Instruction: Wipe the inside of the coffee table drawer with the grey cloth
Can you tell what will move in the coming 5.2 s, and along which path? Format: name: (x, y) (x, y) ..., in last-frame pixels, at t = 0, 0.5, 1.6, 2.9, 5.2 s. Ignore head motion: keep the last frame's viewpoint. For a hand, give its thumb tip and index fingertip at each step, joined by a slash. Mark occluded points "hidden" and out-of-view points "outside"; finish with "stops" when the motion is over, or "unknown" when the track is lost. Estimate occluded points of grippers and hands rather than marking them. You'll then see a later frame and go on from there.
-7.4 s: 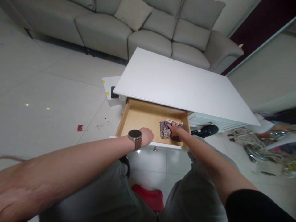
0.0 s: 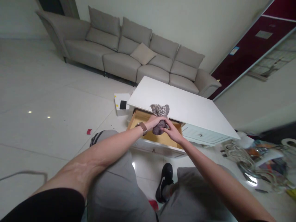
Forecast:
grey patterned cloth: (160, 117) (161, 124) (166, 128) (133, 124) hidden
left hand: (166, 118)/(165, 118) (164, 117)/(162, 118) (168, 123)/(164, 120) (132, 127)/(132, 121) unknown
right hand: (162, 128)/(161, 119) (168, 128)/(168, 120) (174, 122)/(174, 122) (164, 146)/(159, 146) (162, 147)/(158, 148)

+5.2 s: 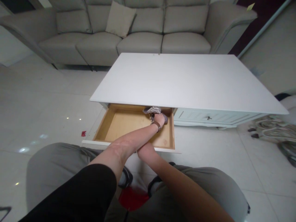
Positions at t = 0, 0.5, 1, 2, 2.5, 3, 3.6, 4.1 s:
grey patterned cloth: hidden (173, 122) (171, 135) (159, 121) (157, 133) (119, 126) (127, 118) hidden
wooden drawer with white front: (136, 129) (136, 130) hidden hidden (136, 129) (139, 128) (139, 126) (139, 124)

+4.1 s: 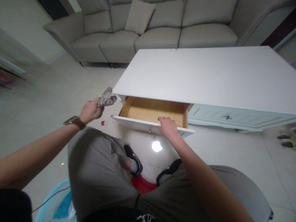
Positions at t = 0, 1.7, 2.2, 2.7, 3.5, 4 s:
grey patterned cloth: hidden (118, 125) (126, 126) (136, 128) (171, 138) hidden
right hand: (159, 125)/(159, 121) (178, 115)/(178, 116) (178, 117)/(177, 117) (173, 118)/(173, 117) (172, 121)/(172, 120) (170, 120)/(171, 118)

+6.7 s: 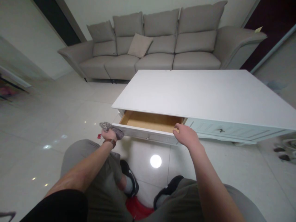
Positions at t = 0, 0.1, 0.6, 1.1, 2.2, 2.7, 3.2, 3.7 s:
grey patterned cloth: (111, 130) (106, 120) (124, 126) (158, 133) (118, 126) (146, 130) (154, 132) (117, 126)
left hand: (112, 128)/(110, 125) (109, 125)/(106, 122) (130, 132)/(133, 123) (167, 139)/(168, 130) (125, 129)/(128, 124) (155, 135)/(156, 129) (160, 138)/(164, 130) (125, 129)/(126, 124)
right hand: (175, 130)/(175, 128) (174, 130)/(175, 128) (173, 133)/(174, 131) (173, 129)/(174, 128) (173, 134)/(174, 133) (168, 139)/(168, 137) (170, 139)/(172, 140) (170, 140)/(172, 139)

